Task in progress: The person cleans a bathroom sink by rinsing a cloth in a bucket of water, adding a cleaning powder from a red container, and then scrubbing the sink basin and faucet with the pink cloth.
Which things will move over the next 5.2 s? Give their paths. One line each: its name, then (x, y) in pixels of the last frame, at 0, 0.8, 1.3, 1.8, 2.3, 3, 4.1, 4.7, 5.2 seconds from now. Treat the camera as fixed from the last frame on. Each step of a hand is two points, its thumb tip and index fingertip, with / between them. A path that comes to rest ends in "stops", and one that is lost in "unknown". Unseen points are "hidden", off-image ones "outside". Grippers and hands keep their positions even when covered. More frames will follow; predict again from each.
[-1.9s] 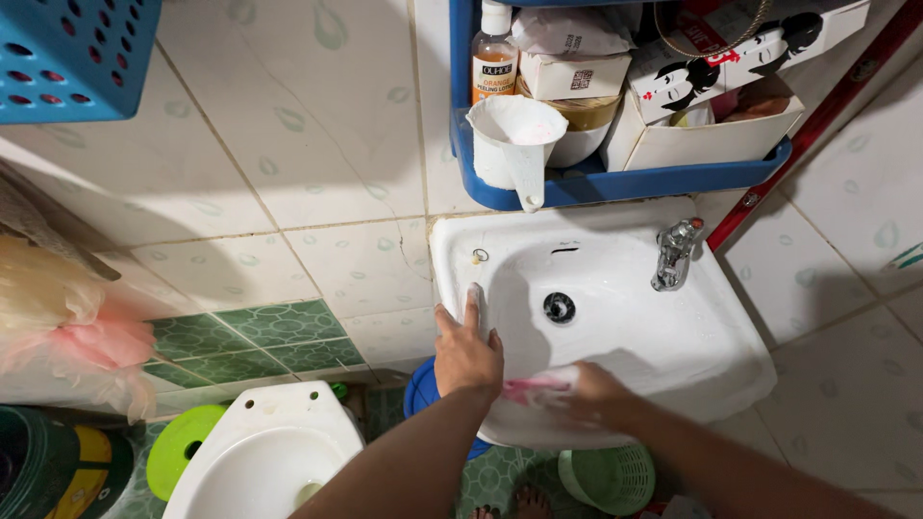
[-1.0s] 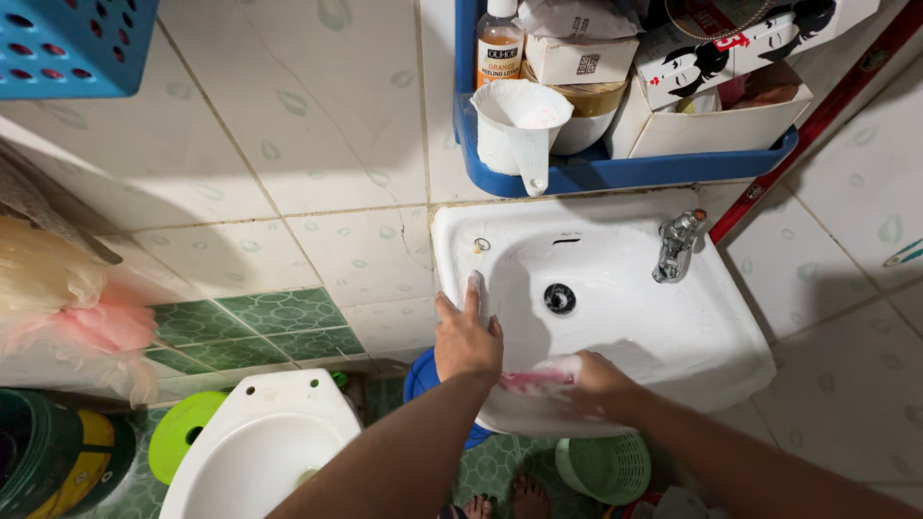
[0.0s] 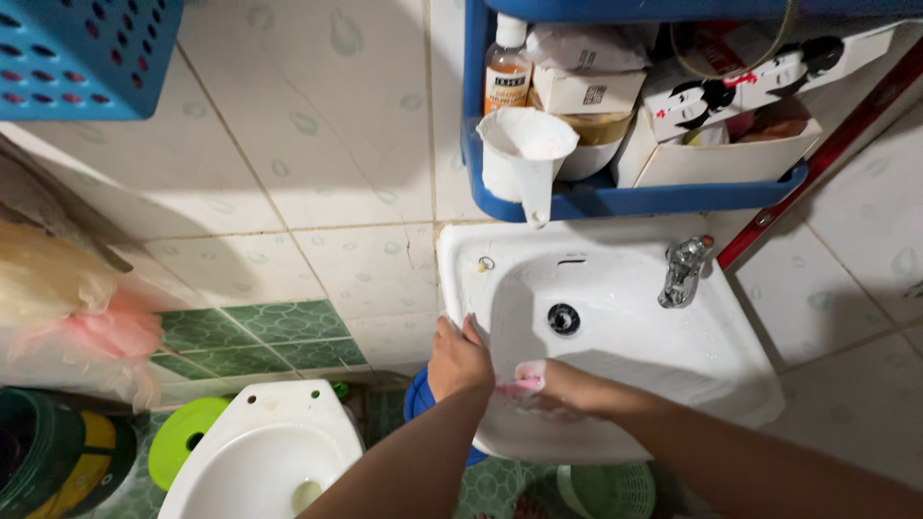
pink cloth: (521, 382) (530, 374) (543, 378) (517, 388) (583, 360) (543, 342) (527, 346) (528, 392) (598, 364)
left hand: (468, 317)/(450, 323) (482, 318)/(463, 286) (502, 340)/(481, 288) (502, 346)/(493, 292) (500, 340)/(499, 289) (498, 326)/(497, 285) (495, 327)/(498, 284) (499, 330)/(502, 288) (510, 368)/(510, 329)
right hand: (520, 381)/(521, 396) (552, 393)/(549, 388) (673, 376)/(661, 361) (524, 405)/(513, 376) (573, 384)/(572, 365) (548, 365)/(544, 352) (515, 369)/(517, 355) (556, 425)/(557, 419) (618, 384)/(610, 376)

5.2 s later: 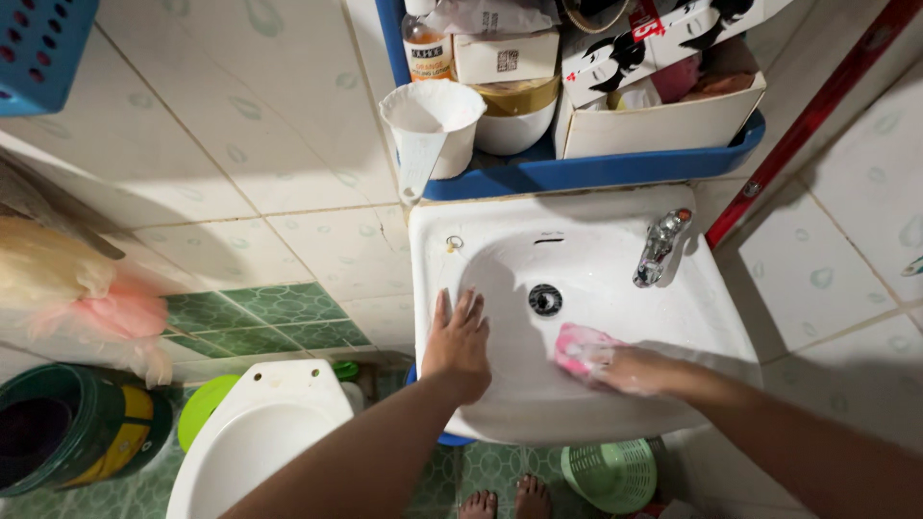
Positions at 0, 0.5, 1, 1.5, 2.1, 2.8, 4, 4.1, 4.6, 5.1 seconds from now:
pink cloth: (583, 352) (557, 332) (564, 342) (584, 223) (617, 230) (480, 288) (513, 354) (487, 347) (611, 345) (570, 301)
left hand: (477, 355)/(481, 316) (479, 360)/(478, 335) (482, 356)/(482, 332) (477, 351)/(485, 307) (462, 345)/(464, 292) (459, 348)/(436, 288) (464, 330)/(443, 279) stops
right hand: (601, 372)/(596, 364) (579, 360)/(550, 334) (584, 363)/(556, 355) (608, 241)/(582, 223) (634, 241)/(641, 218) (494, 309)/(479, 291) (473, 349)/(464, 328) (481, 347)/(473, 329) (607, 343)/(619, 323) (584, 310)/(578, 296)

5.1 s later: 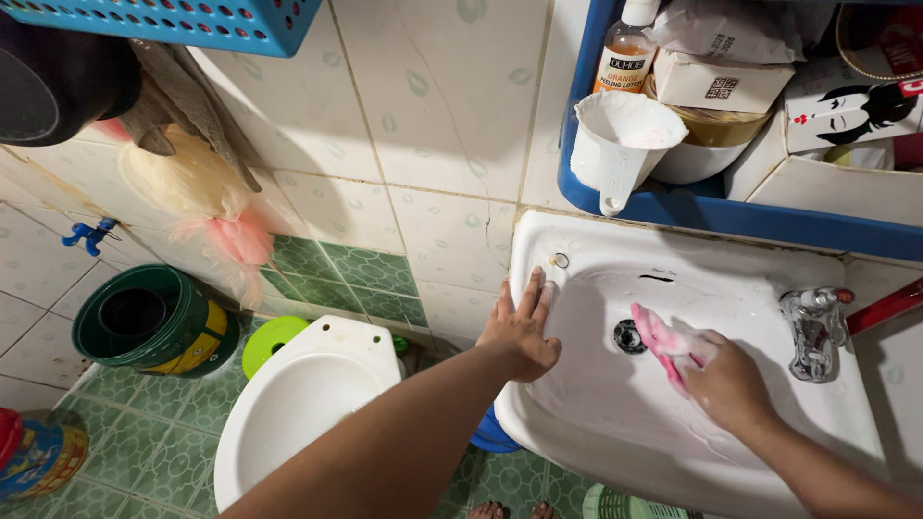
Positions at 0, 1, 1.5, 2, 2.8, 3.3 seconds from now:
pink cloth: (665, 345) (655, 398) (629, 406) (700, 440) (792, 447) (783, 476)
left hand: (555, 341)/(545, 283) (557, 341)/(548, 284) (559, 341)/(549, 283) (560, 345)/(549, 283) (632, 467)/(624, 439) (653, 456)/(620, 447)
right hand: (679, 359)/(674, 342) (694, 416)/(651, 395) (630, 416)/(629, 396) (670, 472)/(656, 431) (729, 508)/(770, 461) (776, 499)/(780, 471)

